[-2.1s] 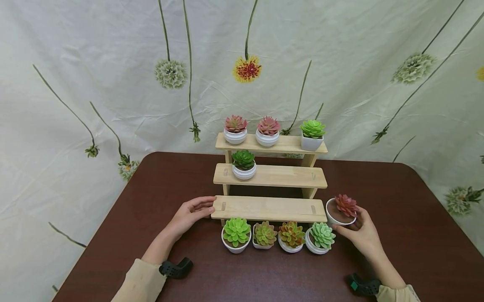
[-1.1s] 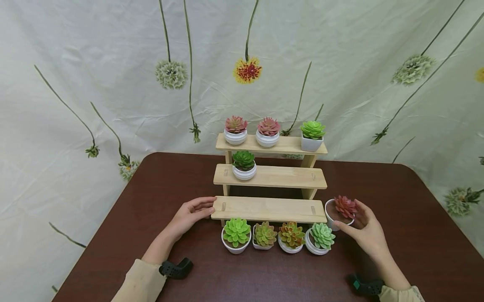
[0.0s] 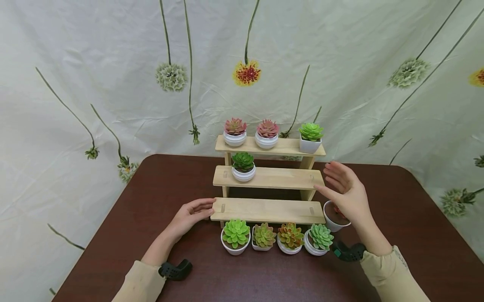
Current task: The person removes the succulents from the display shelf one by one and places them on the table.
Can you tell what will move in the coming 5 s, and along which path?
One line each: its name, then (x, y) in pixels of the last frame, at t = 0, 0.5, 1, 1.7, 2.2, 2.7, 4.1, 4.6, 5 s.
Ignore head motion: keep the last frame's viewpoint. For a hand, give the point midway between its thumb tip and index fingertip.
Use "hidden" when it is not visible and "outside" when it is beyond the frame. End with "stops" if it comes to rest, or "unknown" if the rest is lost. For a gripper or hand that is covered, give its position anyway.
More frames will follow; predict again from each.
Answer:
dark green succulent in round white pot: (244, 167) (244, 167) (244, 167) (244, 167) (244, 167) (254, 170) (331, 182) (355, 191) (369, 199)
right hand: (314, 173) (287, 167) (259, 167) (241, 167) (237, 167) (247, 171) (325, 186) (348, 194) (362, 202)

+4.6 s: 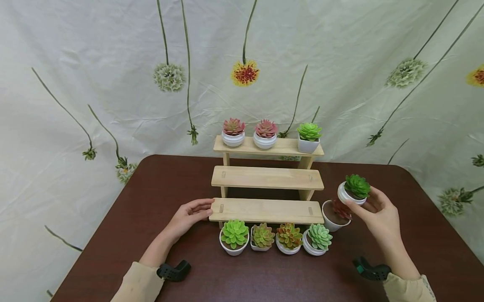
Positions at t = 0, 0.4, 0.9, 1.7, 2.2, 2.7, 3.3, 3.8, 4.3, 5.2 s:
dark green succulent in round white pot: (354, 190) (368, 199) (372, 208) (365, 215) stops
right hand: (346, 194) (360, 201) (364, 209) (357, 218) (354, 217) (358, 205) (349, 186) (334, 167) (317, 150) (300, 136)

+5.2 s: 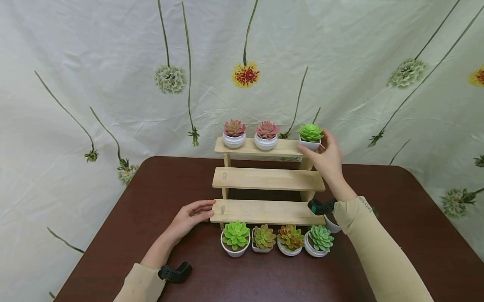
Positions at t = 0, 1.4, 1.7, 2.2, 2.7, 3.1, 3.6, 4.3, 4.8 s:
bright green succulent in square white pot: (310, 138) (326, 152) (334, 159) (346, 180) (354, 203) (358, 222) (353, 236) (347, 241) (346, 242)
right hand: (301, 137) (312, 150) (319, 158) (331, 178) (342, 202) (345, 220) (339, 233) (332, 239) (332, 240)

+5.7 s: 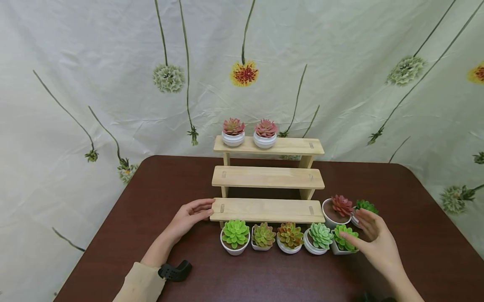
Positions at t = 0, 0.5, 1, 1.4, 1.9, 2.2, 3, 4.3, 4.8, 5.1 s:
pink succulent in round white pot: (265, 133) (265, 133) (265, 133) (265, 133) (265, 133) (265, 133) (265, 135) (278, 141) (298, 152) (309, 162)
right hand: (341, 219) (334, 198) (317, 172) (305, 157) (292, 146) (281, 140) (262, 135) (268, 142) (288, 153) (301, 161)

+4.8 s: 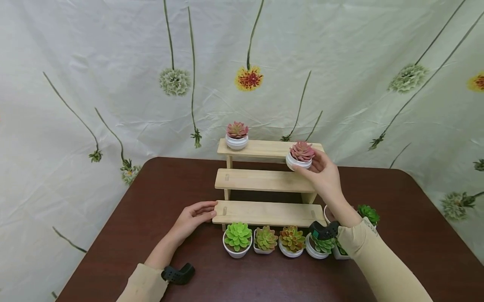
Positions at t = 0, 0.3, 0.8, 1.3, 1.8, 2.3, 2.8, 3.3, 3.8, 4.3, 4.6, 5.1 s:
pink succulent in round white pot: (300, 156) (312, 165) (334, 181) (354, 196) (370, 215) (383, 231) (383, 241) (377, 245) stops
right hand: (291, 157) (303, 165) (325, 180) (347, 196) (363, 214) (373, 230) (372, 241) (366, 245) (366, 245) (369, 240) (371, 230) (359, 208)

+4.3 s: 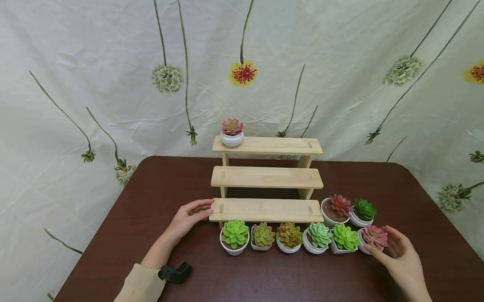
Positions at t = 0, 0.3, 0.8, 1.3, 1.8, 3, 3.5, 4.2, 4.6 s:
pink-green succulent in round white pot: (232, 133) (232, 133) (232, 133) (232, 133) (232, 133) (232, 133) (232, 134) (235, 135) (253, 135)
right hand: (366, 234) (369, 225) (356, 203) (330, 178) (301, 154) (242, 132) (227, 132) (226, 134) (244, 134)

